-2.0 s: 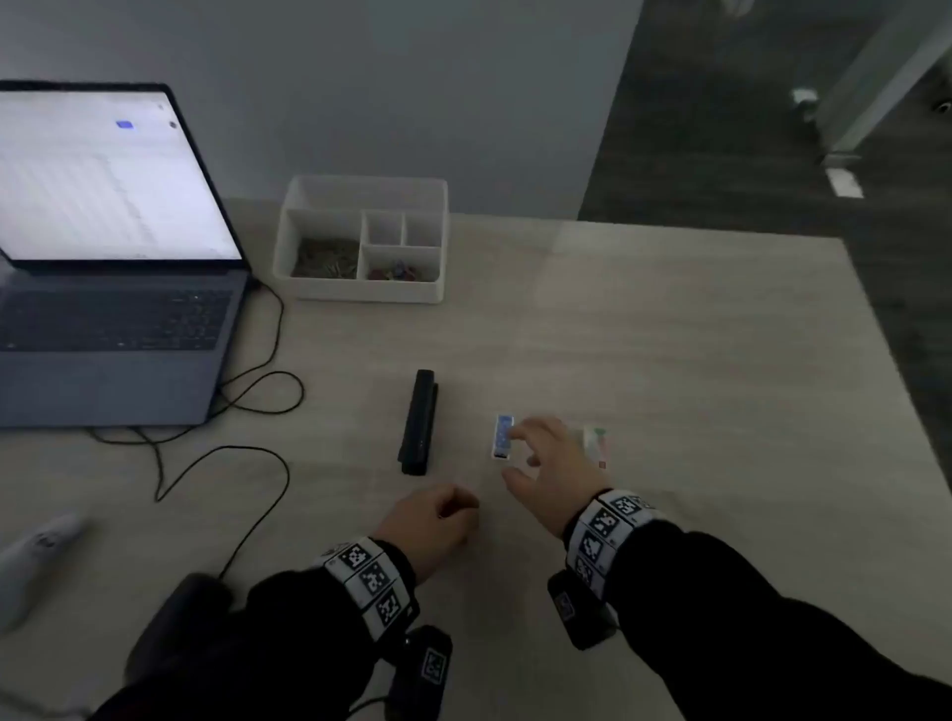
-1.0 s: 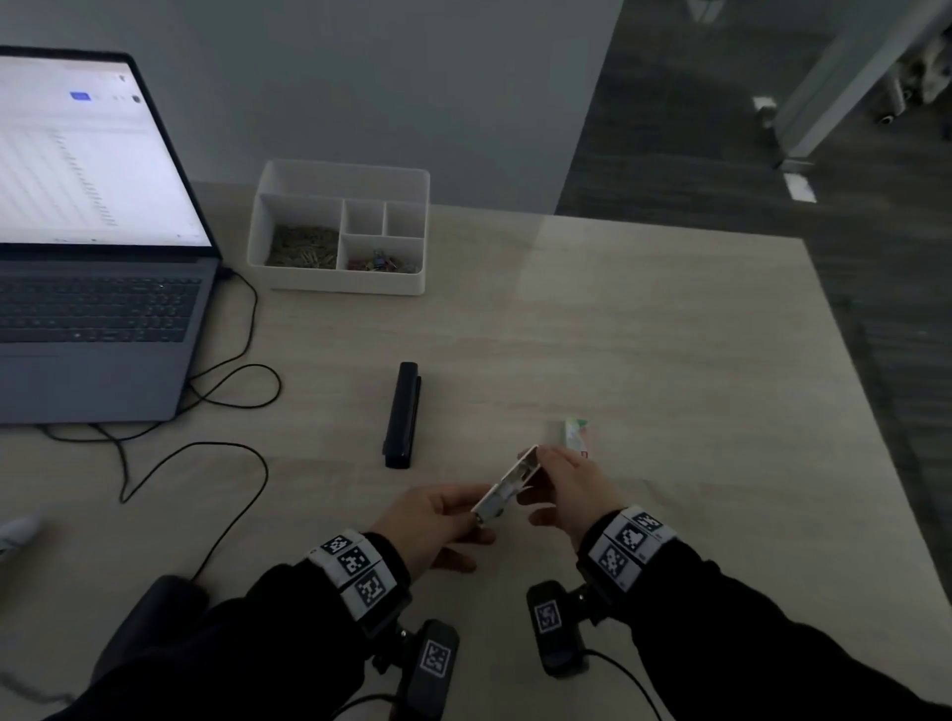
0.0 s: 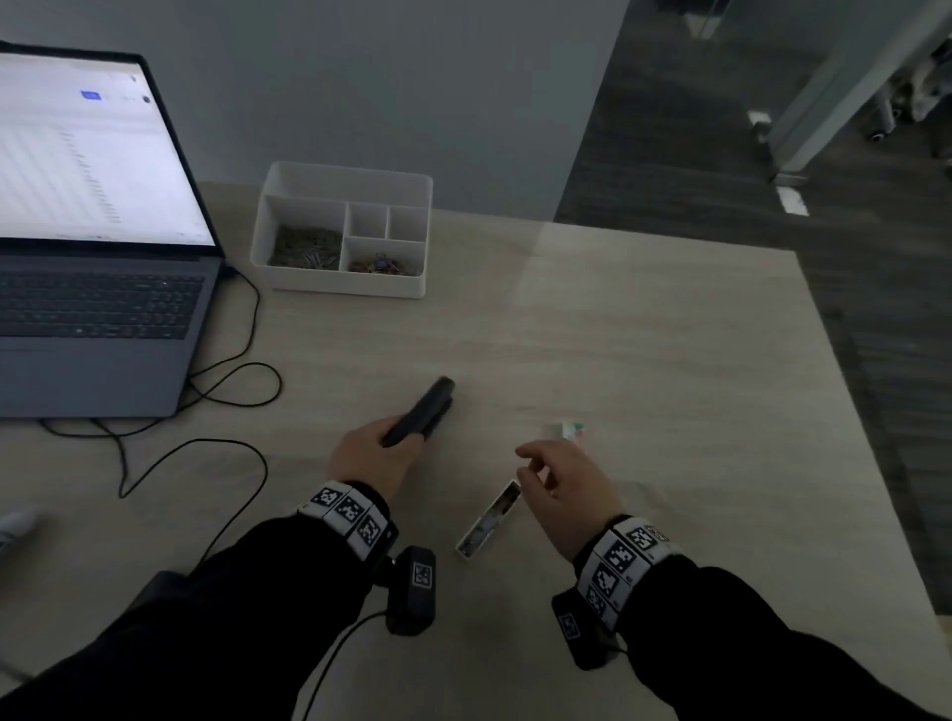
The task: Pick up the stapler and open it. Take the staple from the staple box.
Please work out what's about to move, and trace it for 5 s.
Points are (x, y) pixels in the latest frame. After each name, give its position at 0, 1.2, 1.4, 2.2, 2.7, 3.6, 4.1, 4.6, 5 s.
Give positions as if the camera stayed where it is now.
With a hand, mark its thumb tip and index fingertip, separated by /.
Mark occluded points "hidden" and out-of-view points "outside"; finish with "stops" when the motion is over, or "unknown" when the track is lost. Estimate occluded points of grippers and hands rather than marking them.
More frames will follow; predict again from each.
black stapler: (421, 413) (511, 429) (485, 443) (470, 449) stops
white staple box with red logo: (573, 436) (573, 436) (573, 436) (573, 436) (575, 445) (476, 515) (435, 526) (426, 535) (417, 535)
left hand: (421, 436)/(418, 425) (452, 476)/(455, 453) (431, 494)/(436, 477) (433, 511)/(424, 491) (428, 497)/(424, 475) (466, 507)/(450, 509) (436, 522)/(438, 507) (432, 533)/(427, 517) (425, 531)/(418, 520)
right hand: (520, 467)/(514, 451) (569, 395)/(545, 406) (540, 408)/(526, 420) (573, 392)/(563, 396) (568, 462)/(575, 424) (499, 533)/(506, 504) (484, 525)/(470, 528) (458, 518)/(467, 527) (467, 512)/(468, 518)

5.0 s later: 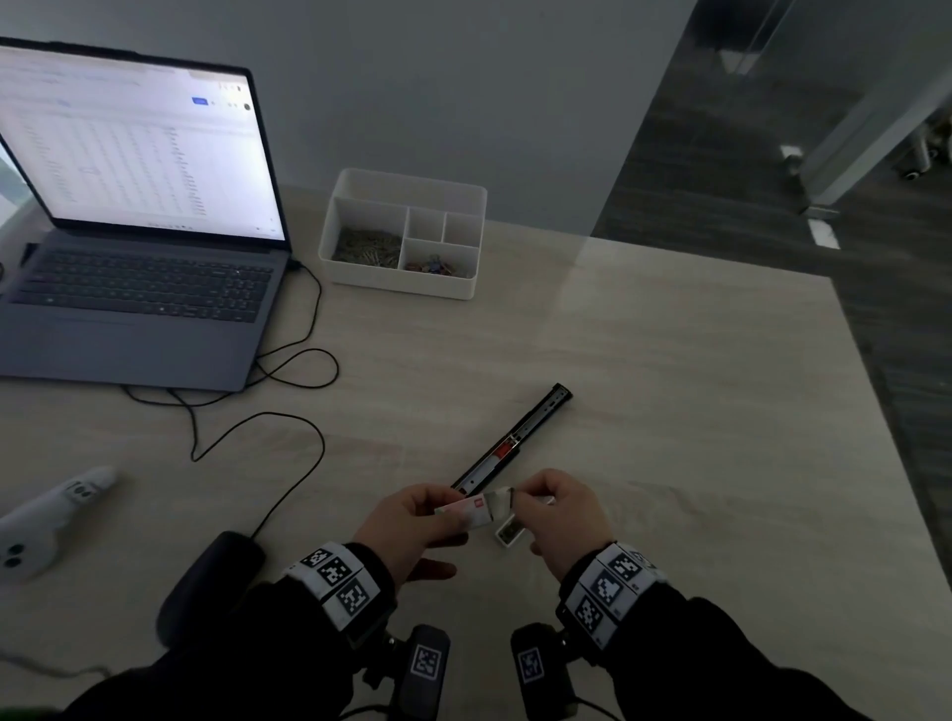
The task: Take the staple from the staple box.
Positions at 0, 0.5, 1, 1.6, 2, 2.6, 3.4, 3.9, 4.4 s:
left hand: (476, 508)/(467, 500) (462, 501)/(458, 491) (460, 502)/(458, 491) (463, 499)/(459, 489) (462, 499)/(458, 491) (466, 498)/(460, 489) (475, 501)/(469, 494) (475, 512)/(474, 499) (478, 499)/(482, 487)
right hand: (514, 495)/(515, 501) (558, 508)/(547, 505) (532, 525)/(535, 518) (528, 502)/(523, 511) (525, 509)/(524, 510) (496, 491)/(493, 501) (489, 501)/(491, 501) (495, 503)/(497, 511) (515, 499)/(513, 482)

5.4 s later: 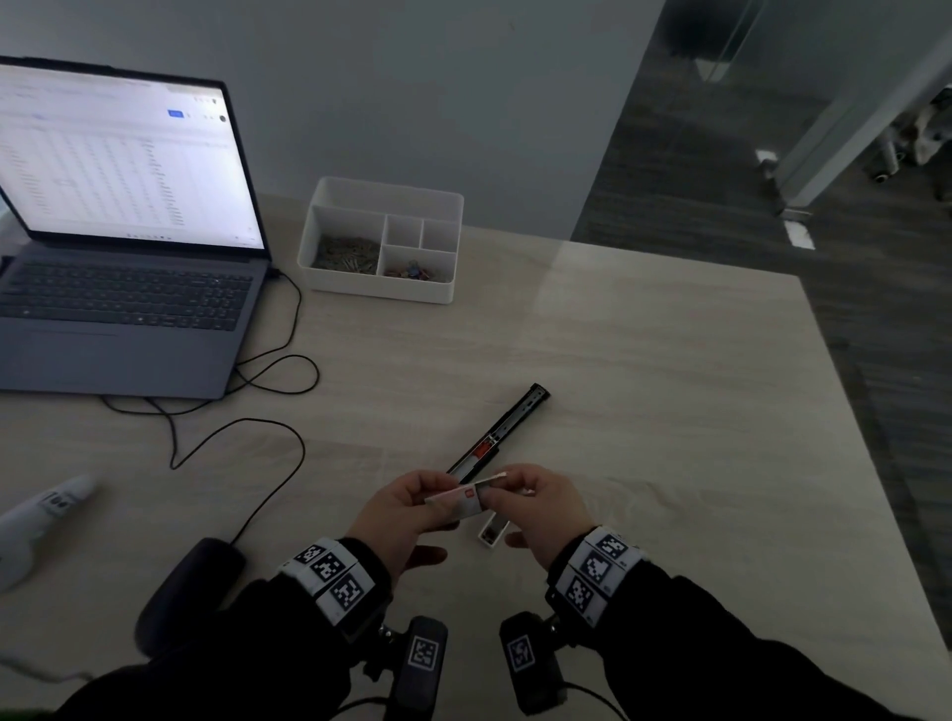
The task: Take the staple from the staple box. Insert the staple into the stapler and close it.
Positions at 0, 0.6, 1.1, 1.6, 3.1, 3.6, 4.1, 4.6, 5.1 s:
white staple box with red logo: (457, 502) (458, 490) (464, 498) (467, 498) hidden (404, 442) stops
left hand: (459, 496)/(460, 487) (449, 490)/(455, 480) (456, 495)/(462, 487) (459, 490)/(462, 482) (438, 430)/(437, 433) (466, 473)/(476, 469) (431, 475)/(434, 462) stops
right hand: (484, 491)/(490, 494) (515, 480)/(527, 478) (516, 490)/(522, 487) (512, 488)/(522, 486) (505, 465)/(504, 456) (474, 468)/(475, 468) (488, 441)/(486, 453) (486, 440)/(486, 451) (477, 450)/(477, 461)

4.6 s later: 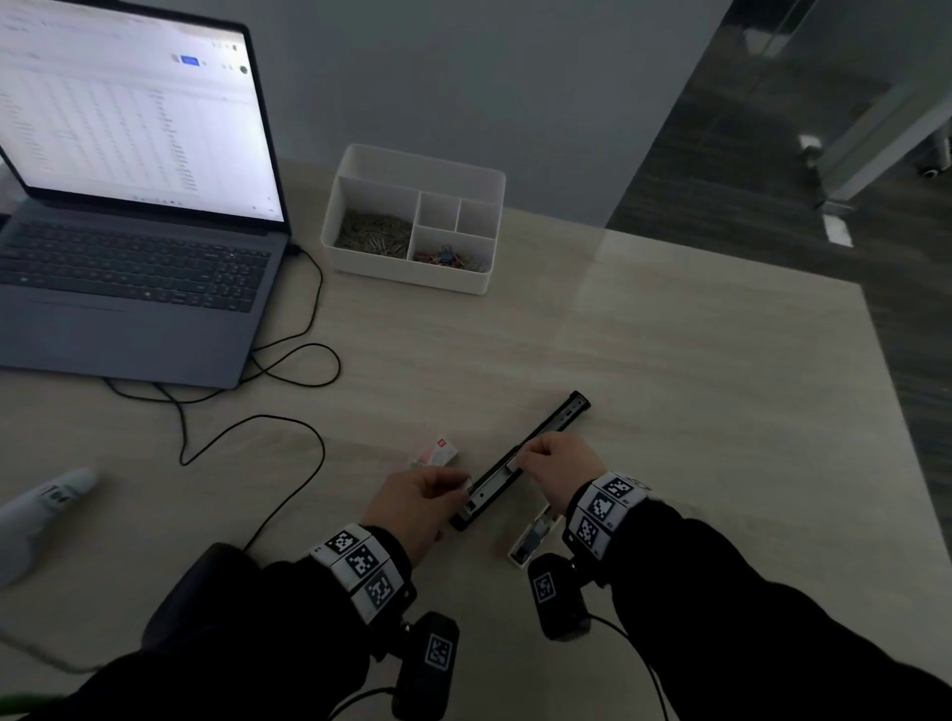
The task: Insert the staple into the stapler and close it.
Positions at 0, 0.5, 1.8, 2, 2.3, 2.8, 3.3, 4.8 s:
left hand: (465, 490)/(469, 474) (470, 488)/(474, 472) (491, 474)/(492, 478) (494, 471)/(495, 474) (487, 480)/(484, 479) (494, 490)/(490, 483) (493, 490)/(490, 484) (489, 529)/(491, 501)
right hand: (522, 453)/(521, 464) (511, 462)/(511, 474) (501, 469)/(500, 471) (502, 466)/(502, 470) (530, 437)/(530, 450) (529, 446)/(527, 461) (523, 449)/(521, 459) (523, 441)/(535, 418)

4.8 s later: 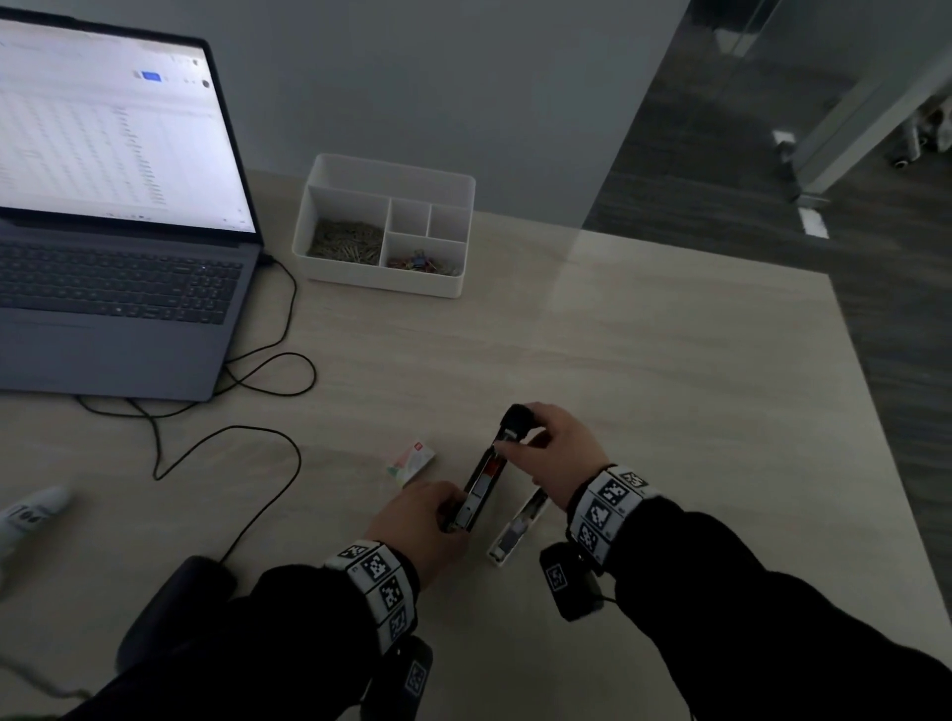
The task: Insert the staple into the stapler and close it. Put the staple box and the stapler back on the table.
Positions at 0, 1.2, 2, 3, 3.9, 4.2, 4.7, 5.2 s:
black stapler: (489, 468) (491, 480) (500, 478) (500, 478) (509, 471) (529, 437) stops
small blue and white case: (518, 526) (518, 526) (535, 525) (547, 535) (595, 479) (603, 462) (605, 457) (598, 461)
white staple box with red logo: (412, 461) (412, 461) (412, 461) (412, 461) (412, 461) (412, 461) (408, 447) (443, 447)
left hand: (465, 529)/(468, 501) (484, 515)/(474, 488) (517, 551)/(502, 526) (556, 553)/(553, 550) (516, 500)/(493, 472) (554, 465)/(526, 450) (425, 452)/(415, 445) (452, 438)/(435, 430)
right hand: (495, 440)/(505, 417) (555, 488)/(551, 484) (552, 511)/(557, 507) (550, 570)/(543, 551) (591, 490)/(580, 456) (602, 481)/(583, 448) (599, 471)/(601, 444) (596, 472)/(594, 445)

